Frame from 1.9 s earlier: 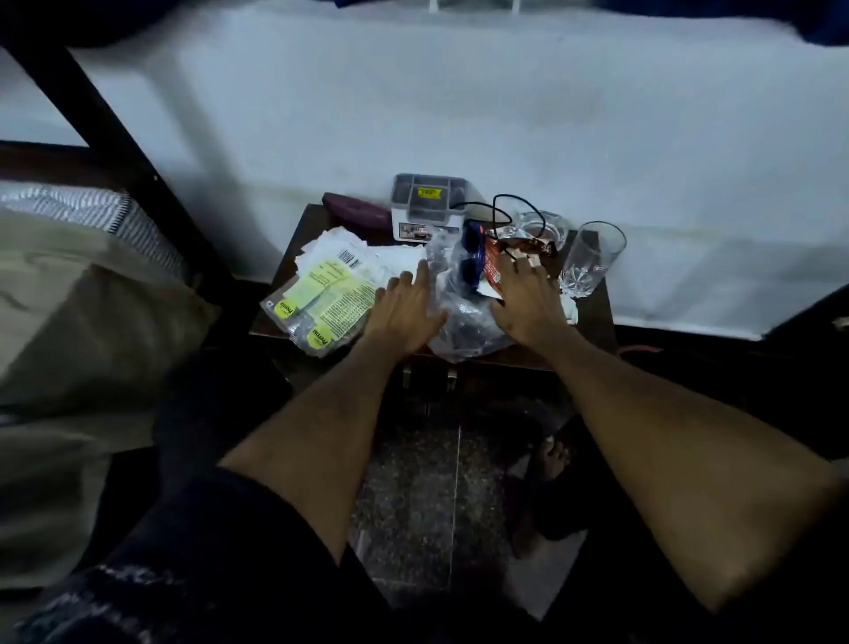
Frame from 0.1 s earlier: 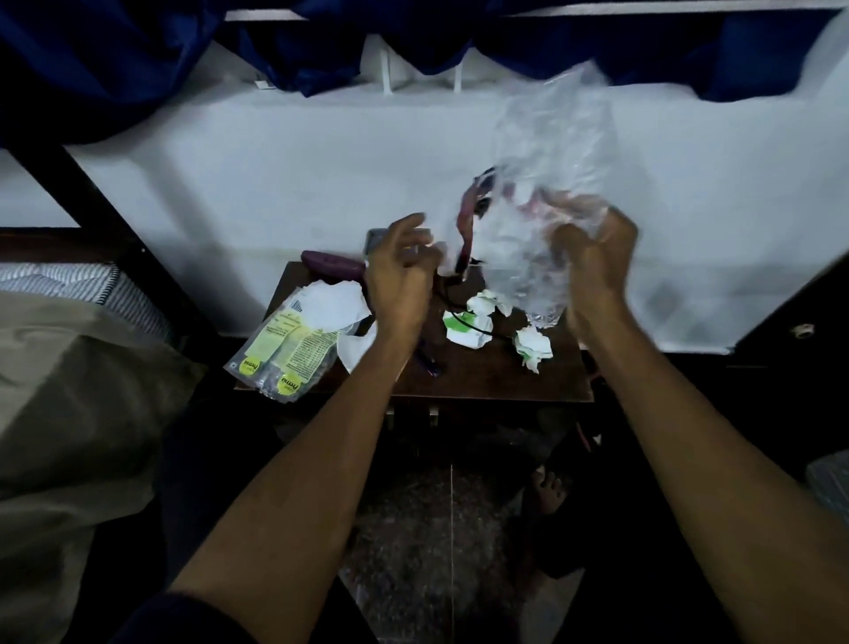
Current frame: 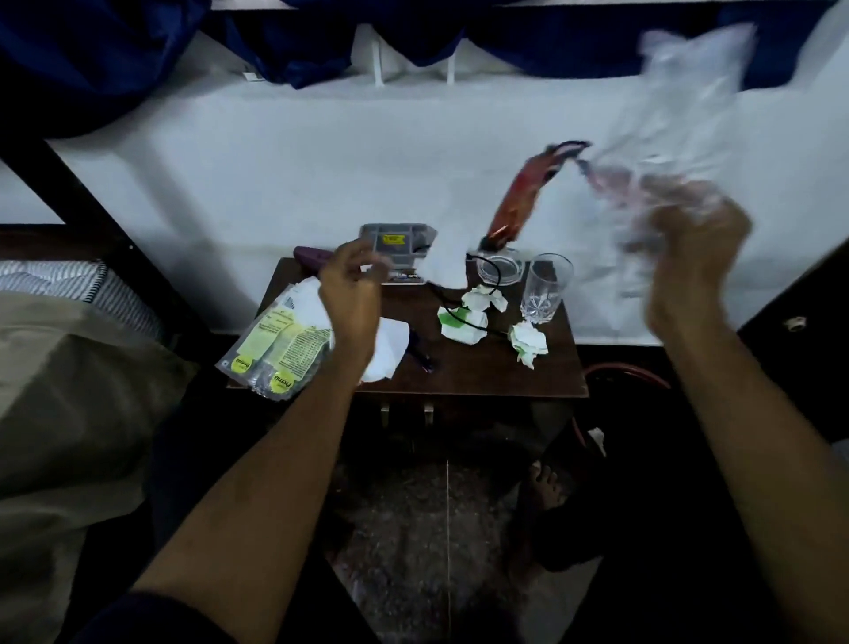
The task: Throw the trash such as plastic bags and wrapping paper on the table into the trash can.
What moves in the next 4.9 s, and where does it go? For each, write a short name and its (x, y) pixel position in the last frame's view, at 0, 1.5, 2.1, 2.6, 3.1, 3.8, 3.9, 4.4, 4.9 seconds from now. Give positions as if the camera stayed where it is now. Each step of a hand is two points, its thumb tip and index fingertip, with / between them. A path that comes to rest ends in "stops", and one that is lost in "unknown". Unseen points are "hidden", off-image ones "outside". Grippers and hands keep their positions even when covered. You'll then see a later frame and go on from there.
clear plastic bag with red wrapper: (657, 166) (628, 406) stops
yellow-green plastic packet: (279, 349) hidden hidden hidden (575, 340) hidden hidden hidden hidden
crumpled white paper with green patch: (462, 324) (462, 324) (462, 324) (462, 324) (468, 318) (469, 327) (466, 327) (558, 336) (653, 322)
crumpled white-green paper: (527, 343) (527, 343) (527, 343) (527, 343) (527, 343) (521, 332) (519, 332) (546, 337) (632, 322)
black cable: (470, 280) (470, 280) (470, 280) (470, 280) (470, 280) (470, 280) (470, 280) (450, 270) (457, 276)

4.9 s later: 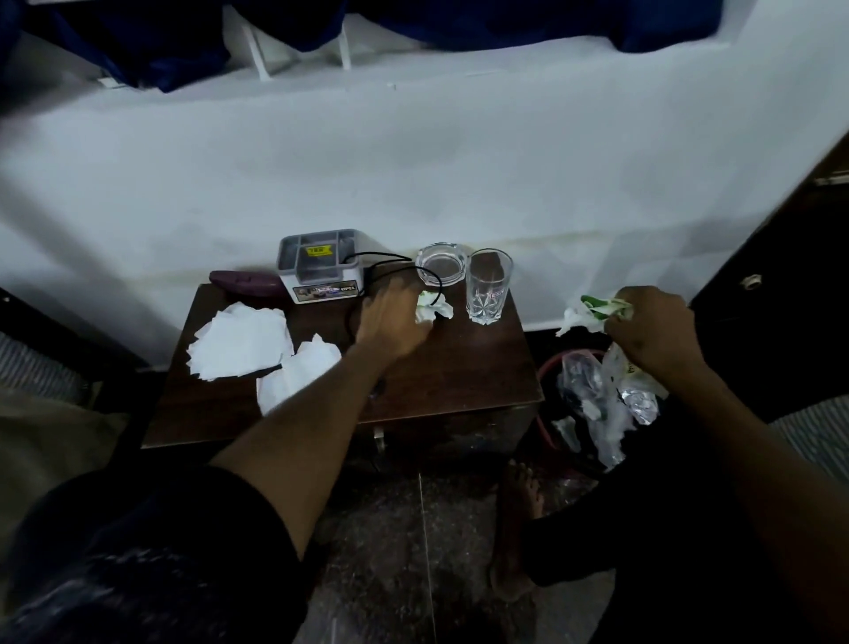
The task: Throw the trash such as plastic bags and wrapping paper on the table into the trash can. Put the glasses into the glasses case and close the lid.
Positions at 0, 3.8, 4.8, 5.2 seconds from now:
purple glasses case: (247, 283) (247, 283) (243, 265) (326, 315)

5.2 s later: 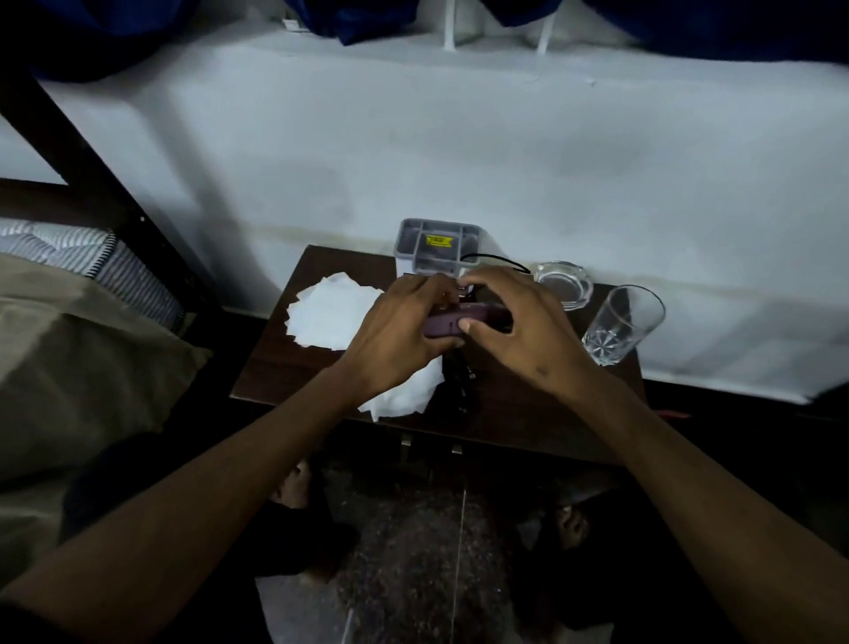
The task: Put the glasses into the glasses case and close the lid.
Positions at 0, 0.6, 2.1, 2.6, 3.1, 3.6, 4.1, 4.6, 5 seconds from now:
purple glasses case: (460, 320) (450, 340) (417, 330) (420, 322) (414, 314) (415, 325) (426, 296) (466, 344) (470, 338)
blue-framed glasses: (459, 381) (459, 381) (458, 384) (462, 379) (459, 378) (458, 382) (525, 348) (558, 331) (526, 343)
left hand: (462, 343)/(451, 304) (450, 354)/(439, 340) (388, 325)/(403, 314) (400, 310)/(403, 308) (392, 300)/(393, 298) (396, 308)/(406, 306) (389, 278)/(400, 272) (431, 324)/(452, 319) (442, 310)/(447, 320)
right hand: (467, 322)/(461, 278) (464, 353)/(458, 329) (440, 380)/(468, 376) (452, 398)/(471, 384) (477, 390)/(492, 371) (473, 405)/(470, 374) (536, 370)/(539, 352) (564, 359)/(561, 335) (558, 336)/(537, 334)

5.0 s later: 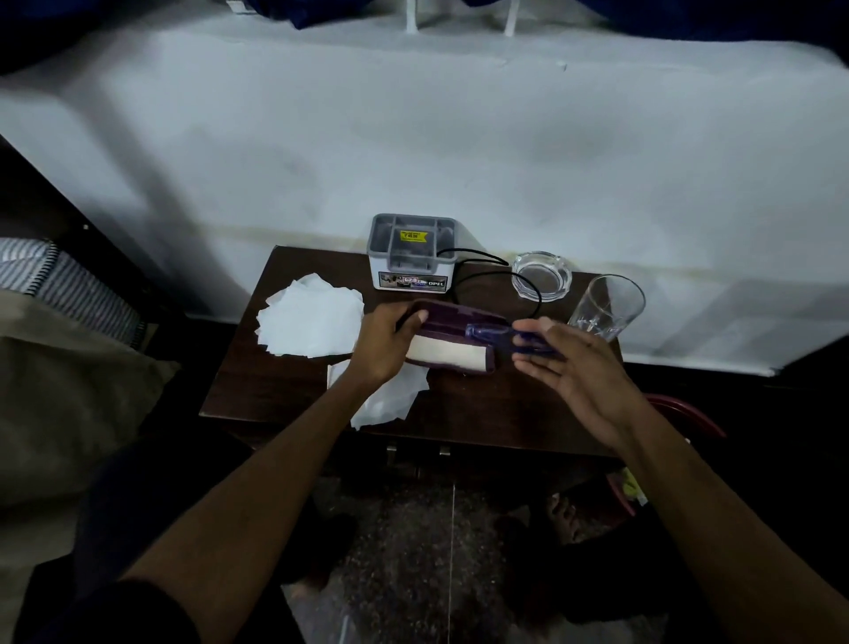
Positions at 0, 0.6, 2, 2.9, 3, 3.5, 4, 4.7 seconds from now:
purple glasses case: (451, 337) (460, 337) (457, 341) (453, 345) (454, 345) (456, 323) (417, 320) (377, 307)
blue-framed glasses: (508, 339) (460, 348) (451, 354) hidden hidden hidden hidden hidden
left hand: (421, 310)/(426, 319) (427, 316)/(437, 324) (448, 374)/(440, 314) (432, 360)/(431, 338) (435, 357)/(431, 339) (426, 336)/(431, 309) (388, 335)/(390, 303) (355, 320)/(362, 293)
right hand: (541, 332)/(519, 330) (474, 352)/(471, 341) (467, 371)/(484, 311) (476, 368)/(469, 335) (476, 364)/(470, 337) (457, 334)/(455, 301) (411, 340)/(413, 305) (383, 323)/(377, 276)

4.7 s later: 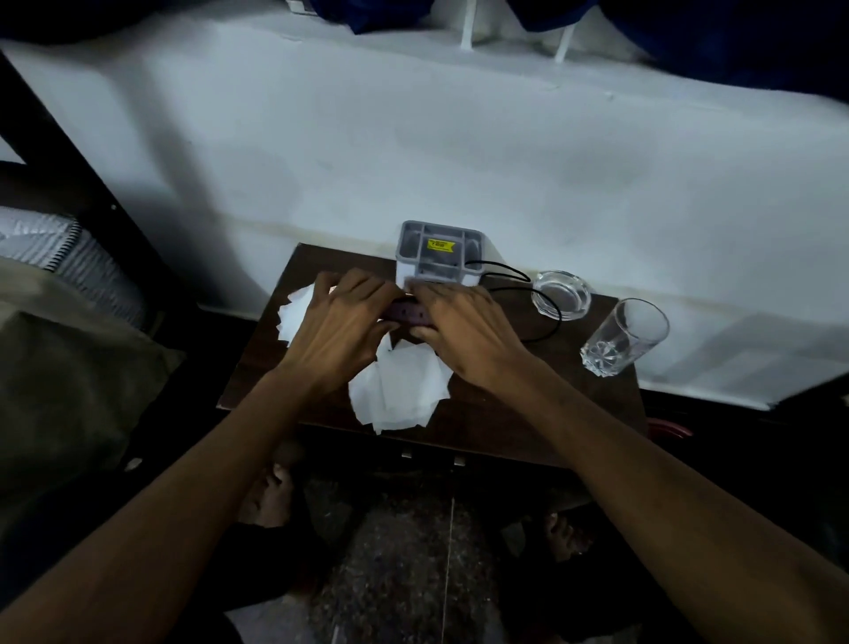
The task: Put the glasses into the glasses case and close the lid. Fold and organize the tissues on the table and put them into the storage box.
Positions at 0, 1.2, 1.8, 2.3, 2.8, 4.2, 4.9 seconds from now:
purple glasses case: (406, 312) (350, 257) stops
white tissues: (403, 382) (403, 382) (410, 379) (455, 352) (446, 350) (431, 371) (429, 368)
left hand: (385, 323)/(395, 296) (307, 285)/(296, 278) (324, 322)/(305, 320) (303, 326)/(294, 327) (433, 360)/(421, 335) (411, 375)/(407, 350) (407, 354)/(403, 355)
right hand: (414, 327)/(412, 281) (441, 358)/(438, 344) (429, 366)/(433, 359) (466, 330)/(461, 322) (452, 343)/(449, 307) (443, 340)/(445, 343) (441, 350)/(443, 343)

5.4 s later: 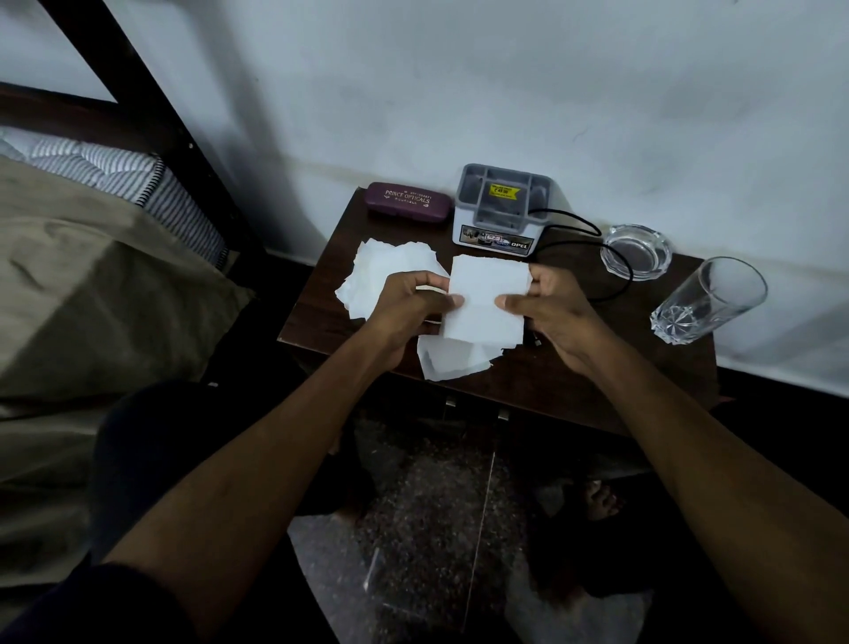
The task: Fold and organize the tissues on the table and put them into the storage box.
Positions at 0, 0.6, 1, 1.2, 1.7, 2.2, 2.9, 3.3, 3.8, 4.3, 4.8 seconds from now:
white tissues: (486, 301) (476, 311) (481, 305) (480, 308) (467, 314) (469, 340) (475, 285) (474, 277) (474, 258) (512, 215) (567, 151)
left hand: (460, 302)/(456, 295) (441, 300)/(452, 295) (447, 301)/(447, 293) (443, 309)/(436, 312) (439, 349)/(423, 356) (450, 313)/(437, 348) (455, 283)/(463, 262) (450, 277)/(465, 268) (423, 241)/(458, 246) (465, 234)/(490, 223) (439, 214)/(456, 204)
right hand: (497, 303)/(497, 277) (494, 311)/(487, 301) (497, 296)/(489, 289) (496, 301)/(491, 300) (483, 315)/(487, 321) (468, 342)/(503, 321) (484, 286)/(482, 268) (495, 285)/(492, 265) (540, 237)/(518, 243) (499, 228)/(494, 219) (570, 159)/(585, 156)

